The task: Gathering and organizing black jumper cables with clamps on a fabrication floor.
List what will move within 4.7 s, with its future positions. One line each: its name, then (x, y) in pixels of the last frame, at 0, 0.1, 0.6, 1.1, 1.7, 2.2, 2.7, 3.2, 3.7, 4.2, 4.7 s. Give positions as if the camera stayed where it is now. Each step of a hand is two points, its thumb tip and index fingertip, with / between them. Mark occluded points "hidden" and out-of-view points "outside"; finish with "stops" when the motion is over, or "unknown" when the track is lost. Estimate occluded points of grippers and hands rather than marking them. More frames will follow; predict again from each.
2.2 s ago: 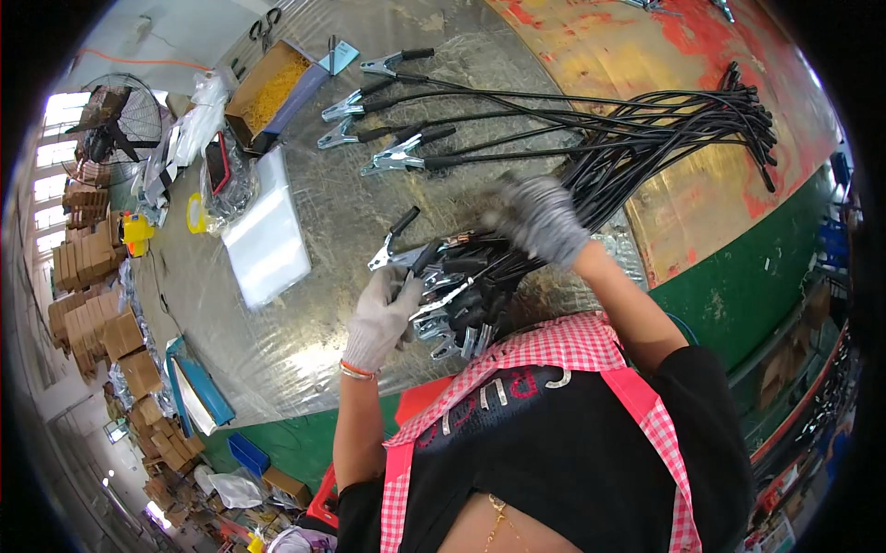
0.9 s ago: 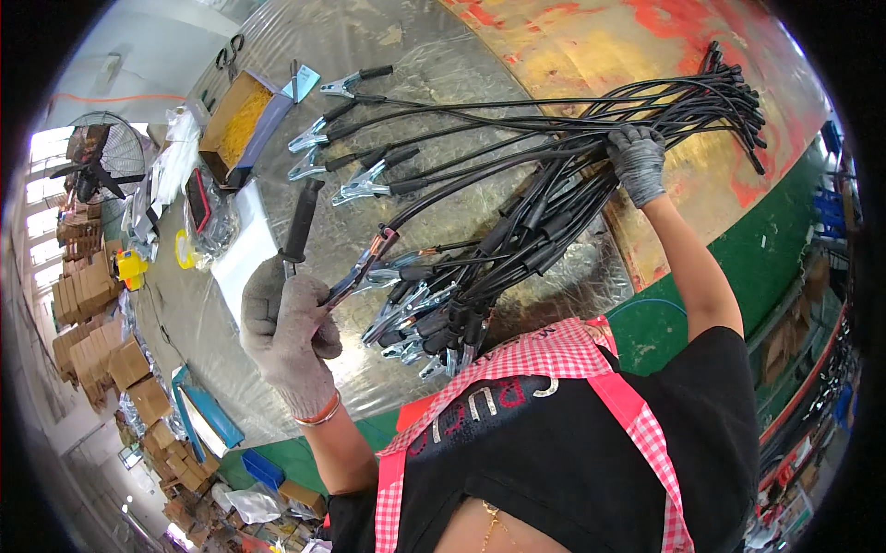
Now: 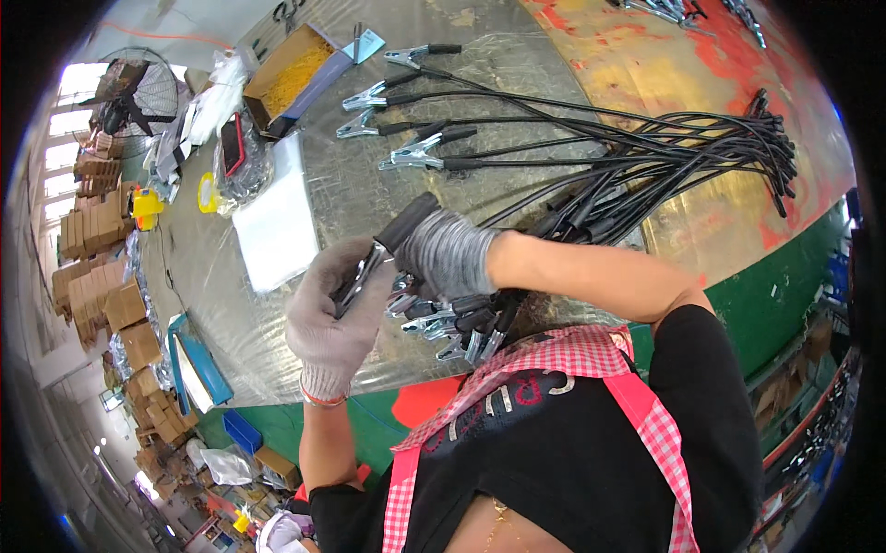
bundle of black jumper cables: (609, 200) (609, 200) (609, 200) (609, 200) (609, 200) (576, 216) (598, 231) (596, 193) (576, 197) (595, 193) (595, 193)
black jumper cable with clamp: (540, 195) (543, 187) (547, 146) (547, 146) (547, 146) hidden hidden hidden hidden hidden hidden
black jumper cable with clamp: hidden hidden hidden hidden hidden hidden hidden hidden hidden (548, 218) (526, 176)
left hand: (384, 272)/(364, 245) (372, 257)/(351, 234) (418, 268)/(406, 253) (439, 295)/(426, 290) (463, 280)/(438, 234) (433, 234)/(433, 199) (419, 268)/(435, 237) (442, 310)/(448, 303) (459, 249)/(443, 219) (471, 289)/(460, 257) (461, 276)/(448, 253)
right hand: (414, 288)/(414, 268) (407, 284)/(409, 267) (573, 223)/(569, 193) (539, 241)/(528, 223) (540, 299)/(537, 280) (515, 269)/(506, 263) (533, 271)/(501, 278) (494, 272)/(483, 275) (585, 203)/(591, 178) (456, 216)/(459, 203) (498, 176)/(497, 169)

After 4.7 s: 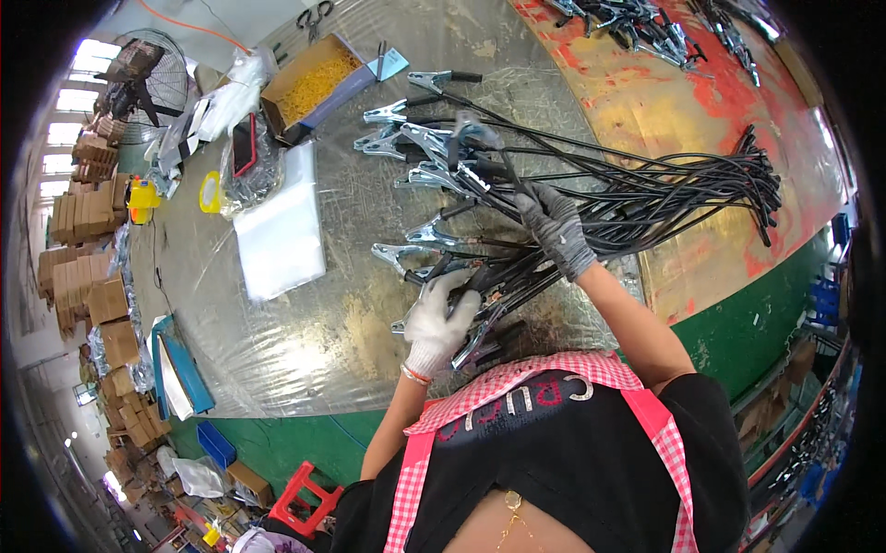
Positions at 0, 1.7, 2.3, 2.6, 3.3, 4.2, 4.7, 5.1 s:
bundle of black jumper cables: (602, 221) (602, 221) (577, 222) (568, 209) (582, 223) stops
black jumper cable with clamp: hidden (613, 310) (607, 312) (576, 313) stops
black jumper cable with clamp: hidden hidden hidden hidden hidden (565, 299) (570, 283) (583, 331)
left hand: (473, 296)/(460, 274) (485, 359)/(485, 339) (433, 341)/(421, 330) (423, 338)/(415, 330) (430, 335)/(426, 331) (391, 278)/(387, 268) (383, 334)/(394, 326) (432, 382)/(426, 366)
right hand: (515, 203)/(512, 197) (548, 357)/(546, 339) (572, 237)/(579, 213) (560, 228)/(563, 212) (482, 201)/(486, 183) (572, 269)/(576, 252) (582, 303)/(584, 284) (484, 347)/(483, 333)

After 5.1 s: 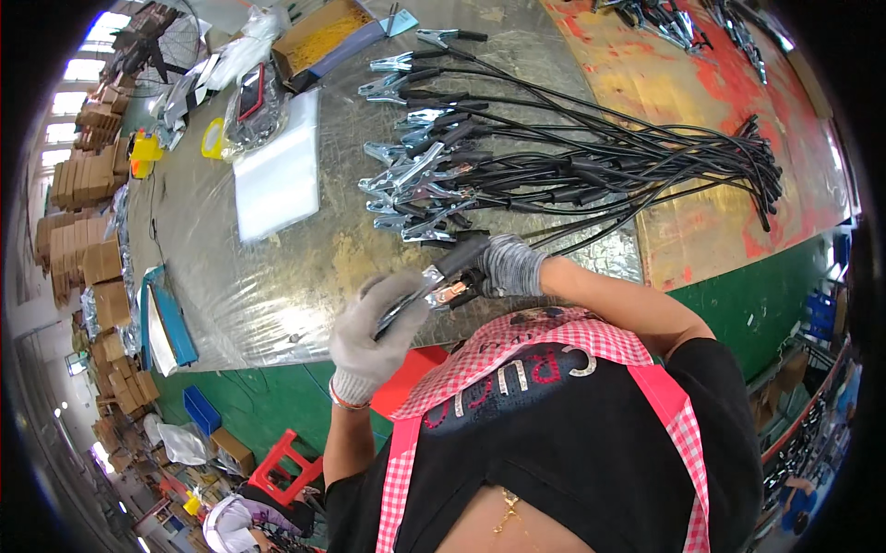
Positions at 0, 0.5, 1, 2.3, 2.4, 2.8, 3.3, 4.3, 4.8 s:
black jumper cable with clamp: (574, 229) (559, 247) (567, 213) (567, 213) (567, 213) (567, 213) hidden hidden hidden
black jumper cable with clamp: hidden hidden hidden (551, 215) (551, 216) (583, 214) (594, 218) (573, 240) (573, 240)
left hand: (414, 304)/(408, 286) (405, 285)/(410, 279) (415, 198)/(392, 184) (426, 198)/(407, 182) (425, 204)/(406, 197) (447, 242)/(431, 235) (455, 266)/(439, 266) (452, 151)/(426, 130) (444, 143)/(425, 129)
right hand: (473, 288)/(473, 275) (448, 316)/(445, 300) (595, 180)/(602, 150) (538, 237)/(539, 213) (530, 230)/(532, 210) (487, 261)/(483, 250) (486, 271)/(493, 262) (539, 174)/(547, 160) (518, 169)/(528, 170)

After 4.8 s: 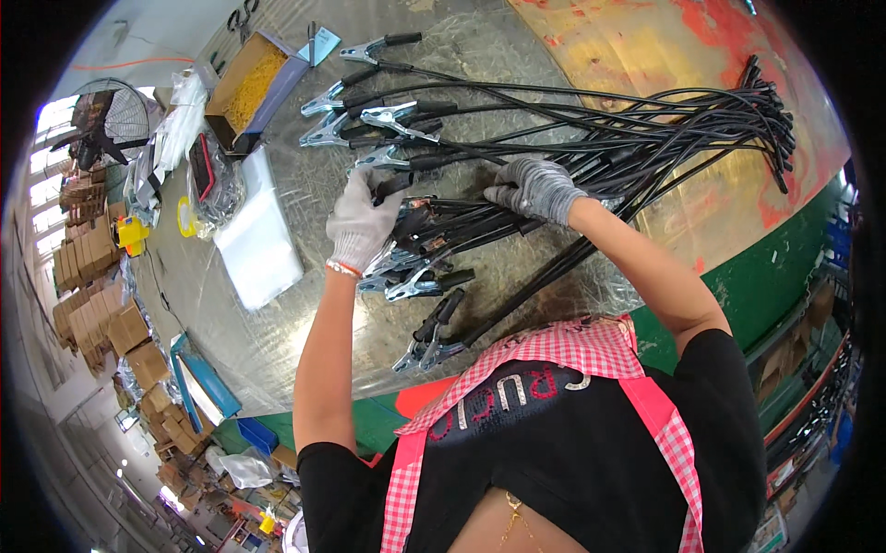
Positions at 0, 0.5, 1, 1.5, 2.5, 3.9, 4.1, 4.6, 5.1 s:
black jumper cable with clamp: (505, 207) (521, 226) (511, 239) (494, 227) hidden hidden hidden hidden hidden
black jumper cable with clamp: hidden hidden (542, 239) (544, 222) (562, 262) (575, 280) (564, 292) (564, 292) hidden
black jumper cable with clamp: (491, 159) (491, 159) (491, 159) (491, 159) (491, 159) (491, 159) (491, 159) (524, 139) (525, 153)
black jumper cable with clamp: hidden hidden hidden hidden hidden hidden hidden (536, 215) (585, 231)
left hand: (400, 187)/(377, 173) (457, 297)/(448, 296) (451, 305)/(435, 298) (369, 244)/(351, 236) (332, 360)/(356, 344) (410, 334)/(399, 316) (424, 345)/(405, 323) (436, 314)/(434, 302) (417, 353)/(420, 314)
right hand: (489, 195)/(503, 186) (441, 194)/(446, 196) (463, 230)/(447, 239) (499, 182)/(459, 178) (503, 309)/(486, 298) (481, 332)/(491, 314) (587, 218)/(590, 191) (418, 158)/(435, 160) (480, 292)/(468, 276)

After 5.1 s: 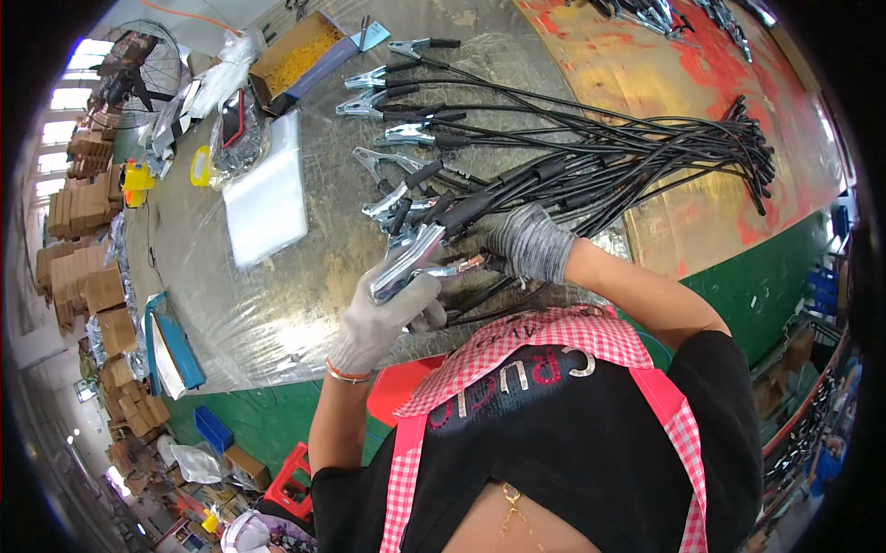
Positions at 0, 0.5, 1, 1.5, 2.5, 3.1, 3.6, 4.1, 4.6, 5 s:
black jumper cable with clamp: (581, 214) (572, 234) (563, 245) (555, 251) hidden hidden hidden hidden hidden hidden
black jumper cable with clamp: hidden hidden hidden (535, 192) (554, 173) (562, 177) (570, 173) (571, 177) (558, 212) (549, 253)
left hand: (428, 276)/(432, 251) (461, 318)/(444, 284) (450, 293)/(443, 277) (430, 251)/(404, 245) (450, 250)/(430, 237) (442, 243)/(444, 265) (466, 276)/(445, 253) (445, 252)/(436, 255) (475, 310)/(466, 307) (396, 252)/(380, 255)
right hand: (481, 260)/(472, 245) (492, 284)/(480, 268) (470, 334)/(477, 313) (548, 174)/(543, 152) (487, 230)/(478, 219) (488, 234)/(493, 219) (513, 235)/(511, 230) (494, 253)/(490, 234) (502, 319)/(501, 294) (540, 212)/(538, 184)

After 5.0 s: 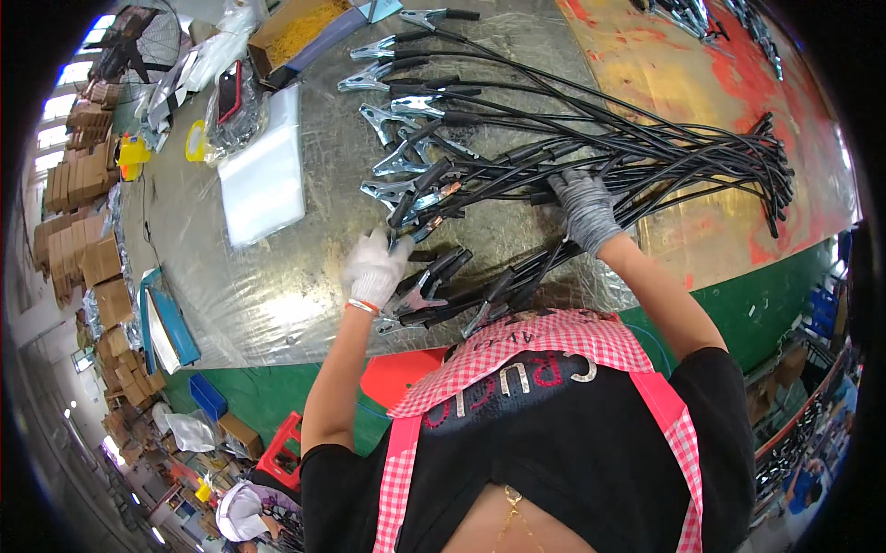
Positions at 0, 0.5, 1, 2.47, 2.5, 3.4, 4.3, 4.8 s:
black jumper cable with clamp: (533, 163) (551, 144) (568, 163) (600, 248) (602, 257) (578, 258) stops
black jumper cable with clamp: hidden hidden hidden hidden hidden (537, 183) (519, 172) (574, 176)
left hand: (398, 239)/(381, 240) (395, 201)/(384, 201) (432, 248)/(415, 220) (437, 317)/(438, 304) (447, 320)/(447, 307) (402, 239)/(382, 238) (389, 283)/(399, 277) (355, 278)/(372, 274)
right hand: (552, 208)/(552, 178) (578, 165)/(576, 132) (471, 222)/(470, 211) (628, 184)/(636, 183) (633, 190)/(642, 189) (630, 165)/(627, 155) (609, 154)/(607, 145) (640, 165)/(637, 152)

